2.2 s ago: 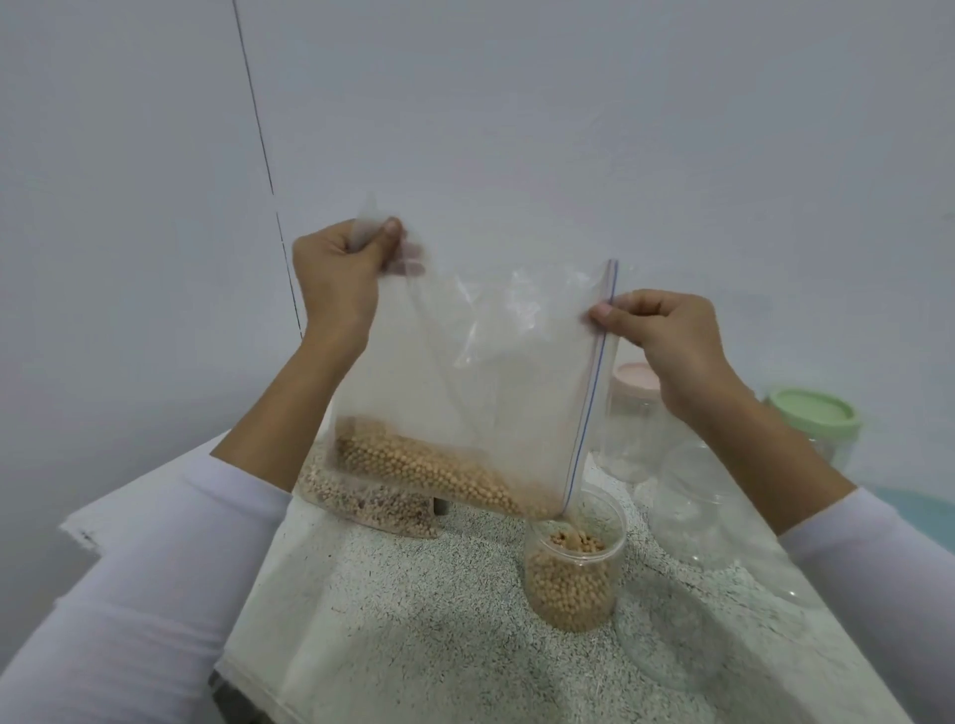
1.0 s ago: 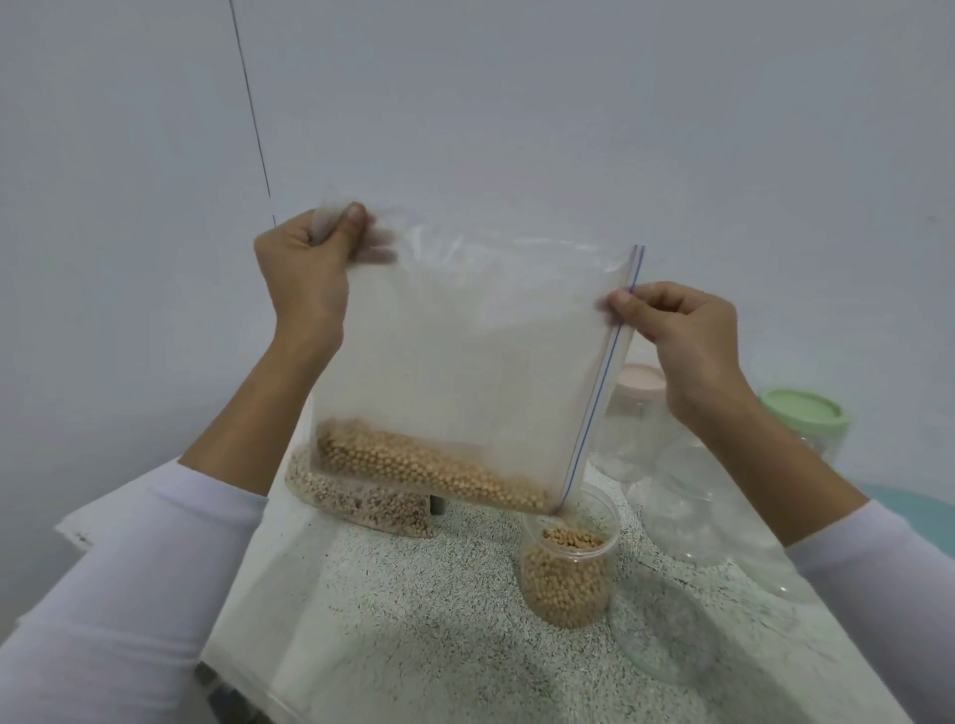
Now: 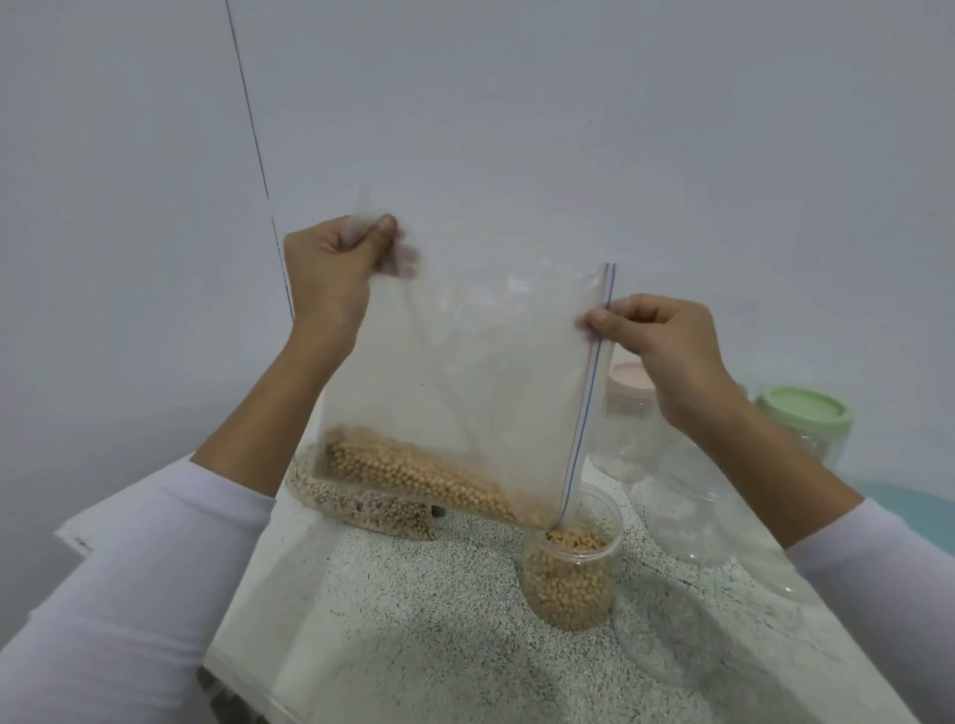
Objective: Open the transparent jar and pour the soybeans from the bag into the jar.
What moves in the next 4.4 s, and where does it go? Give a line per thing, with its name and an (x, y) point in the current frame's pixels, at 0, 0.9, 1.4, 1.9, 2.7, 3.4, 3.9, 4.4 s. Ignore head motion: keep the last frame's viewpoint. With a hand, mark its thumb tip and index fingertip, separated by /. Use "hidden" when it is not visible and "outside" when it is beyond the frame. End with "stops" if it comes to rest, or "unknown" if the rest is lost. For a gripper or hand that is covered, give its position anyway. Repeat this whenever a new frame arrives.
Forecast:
clear zip bag of soybeans: (466, 381) (465, 376) (467, 362) (474, 363) (470, 373) (474, 377) (480, 364) (483, 370)
right hand: (591, 308)/(592, 313) (598, 303)/(597, 307) (607, 294)/(604, 299) (605, 293)/(605, 297) (601, 298)/(600, 303) (602, 304)/(601, 312) (617, 298)/(617, 303) (615, 304)/(611, 308)

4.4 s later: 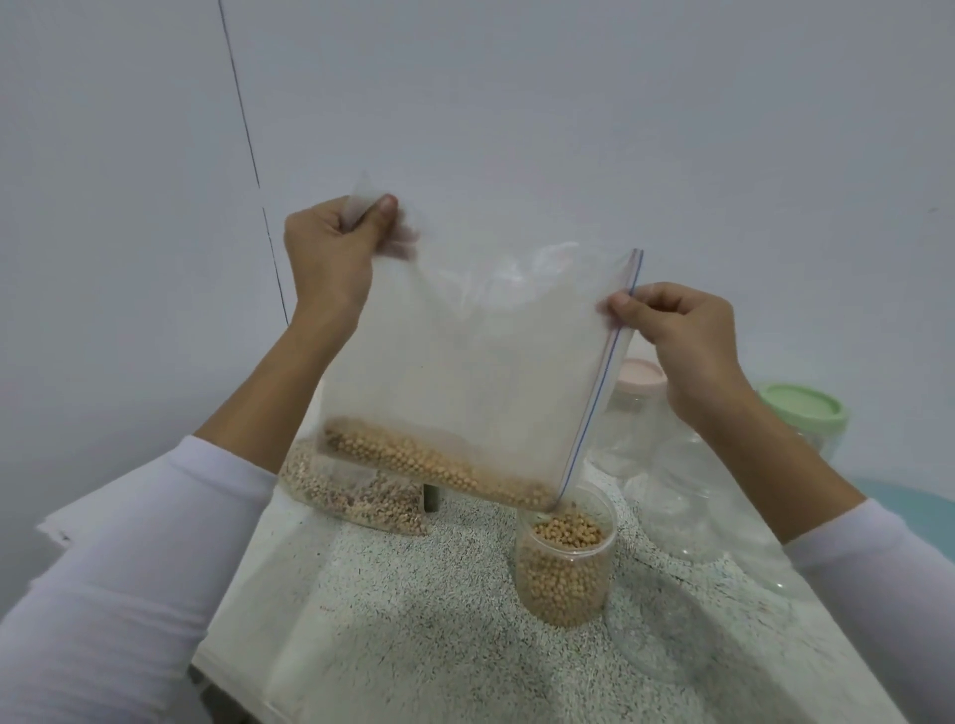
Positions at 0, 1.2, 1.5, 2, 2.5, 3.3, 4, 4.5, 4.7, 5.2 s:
left hand: (389, 204)/(401, 222) (382, 192)/(393, 216) (377, 193)/(387, 217) (396, 202)/(404, 225) (398, 197)/(408, 217) (404, 186)/(412, 209) (415, 186)/(422, 213) (407, 182)/(415, 205) (407, 187)/(416, 211) (412, 176)/(422, 199)
right hand: (611, 299)/(607, 303) (604, 300)/(604, 307) (615, 294)/(612, 299) (609, 300)/(609, 306) (610, 301)/(609, 304) (618, 301)/(614, 303) (624, 308)/(623, 309) (627, 303)/(625, 305) (621, 303)/(620, 307) (631, 297)/(629, 301)

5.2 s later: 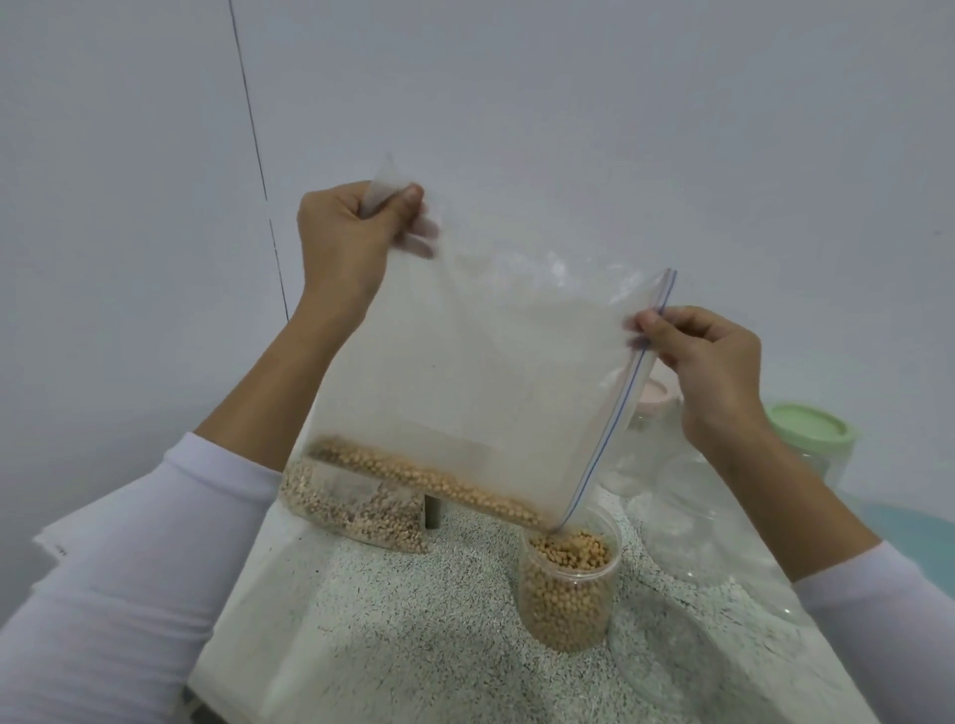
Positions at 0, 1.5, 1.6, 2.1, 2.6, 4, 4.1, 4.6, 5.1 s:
clear zip bag of soybeans: (483, 376) (486, 389) (488, 384) (485, 385) (481, 379) (499, 387) (500, 374) (500, 393) (502, 381)
left hand: (422, 195)/(431, 218) (437, 199)/(445, 225) (438, 202)/(446, 228) (428, 199)/(436, 225) (422, 192)/(430, 218) (459, 197)/(465, 223) (458, 192)/(462, 219) (475, 207)/(478, 233) (460, 192)/(463, 222)
right hand: (637, 316)/(636, 321) (641, 331)/(640, 334) (644, 329)/(644, 332) (635, 320)/(634, 324) (637, 318)/(636, 321) (653, 331)/(655, 335) (658, 328)/(660, 331) (652, 334)/(652, 338) (660, 329)/(660, 331)

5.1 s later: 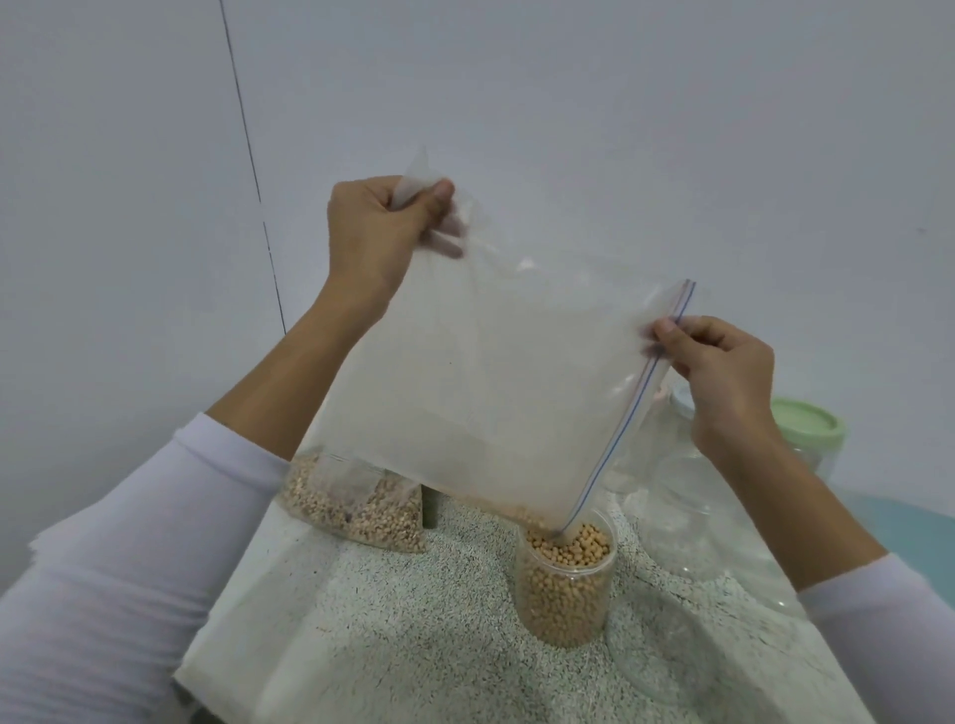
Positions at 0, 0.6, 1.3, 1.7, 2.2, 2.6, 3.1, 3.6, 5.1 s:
clear zip bag of soybeans: (497, 379) (495, 381) (492, 375) (491, 371) (491, 392) (497, 403) (517, 405) (539, 420) (574, 414)
left hand: (454, 193)/(456, 223) (446, 191)/(451, 218) (452, 186)/(453, 215) (456, 179)/(456, 208) (452, 223)/(453, 273) (427, 351)/(430, 308) (462, 422)/(467, 352) (473, 387)/(468, 400) (530, 421)/(490, 409)
right hand: (652, 326)/(652, 328) (653, 325)/(652, 329) (645, 322)/(647, 325) (647, 320)/(649, 325) (635, 331)/(637, 332) (637, 332)/(639, 335) (639, 335)/(639, 335) (662, 353)/(662, 354) (699, 355)/(698, 360)

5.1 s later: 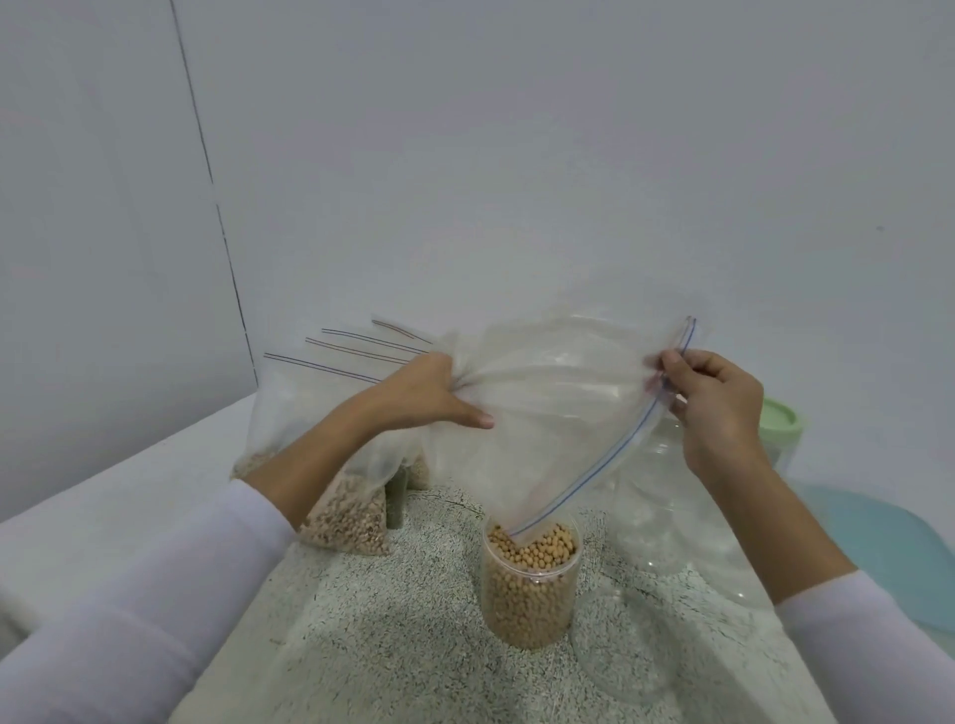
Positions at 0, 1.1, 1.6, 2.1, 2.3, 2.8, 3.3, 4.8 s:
clear zip bag of soybeans: (540, 412) (487, 382) (456, 383) (656, 385) (914, 505) outside outside outside
left hand: (495, 419)/(454, 407) (342, 385)/(339, 391) (342, 374)/(334, 380) (507, 441)/(530, 395) (683, 479)/(656, 460) (737, 633)/(758, 651) (855, 704)/(820, 635) (842, 665)/(794, 612)
right hand: (666, 351)/(665, 357) (648, 320)/(658, 316) (647, 324)/(646, 300) (946, 310)/(844, 273) outside outside outside/(943, 713) (882, 689)/(862, 641)

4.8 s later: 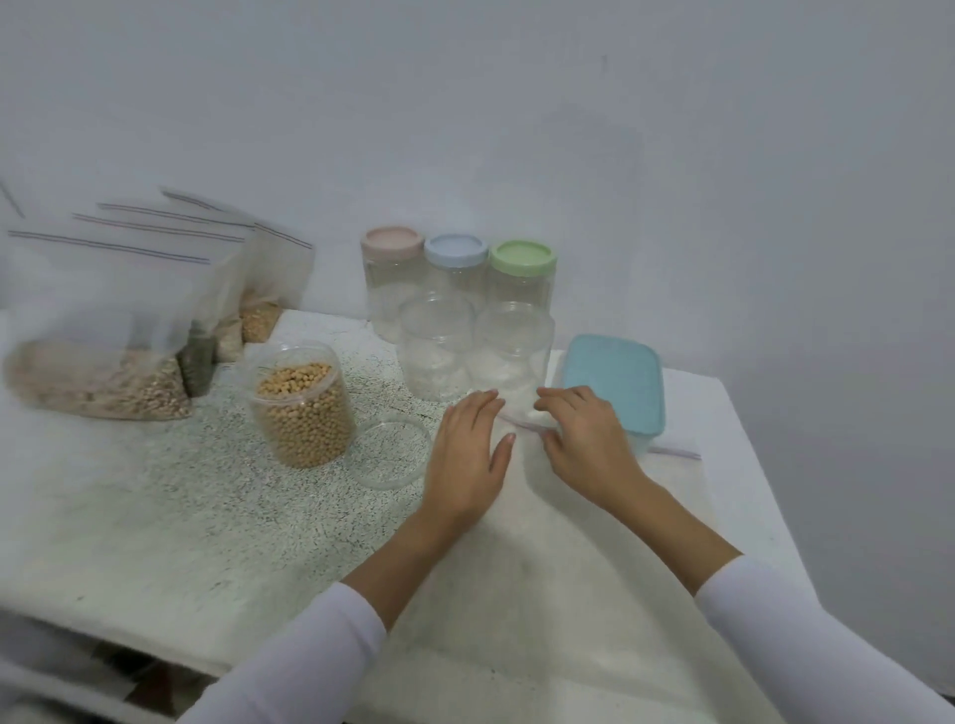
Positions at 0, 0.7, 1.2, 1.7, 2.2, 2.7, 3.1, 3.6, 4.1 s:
clear zip bag of soybeans: (555, 549) (539, 503) stops
transparent jar with soybeans: (301, 408) (294, 411) (273, 406) (281, 408) (274, 408) (275, 418) (280, 418) (258, 415) (410, 405)
clear round jar lid: (389, 452) (378, 398) (277, 361) (278, 364) (284, 369) (255, 373) (263, 376) (258, 371) (417, 357)
left hand: (507, 428)/(498, 402) (259, 357)/(275, 351) (208, 343)/(278, 357) (235, 348)/(280, 356) (231, 353)/(277, 357) (200, 348)/(288, 369) (223, 357)/(284, 370) (222, 366)/(261, 379) (386, 353)/(410, 361)
right hand: (552, 443)/(541, 413) (341, 425)/(356, 343) (239, 394)/(306, 343) (253, 400)/(288, 349) (258, 407)/(299, 356) (220, 410)/(298, 356) (244, 417)/(240, 330) (207, 389)/(269, 318) (377, 376)/(432, 315)

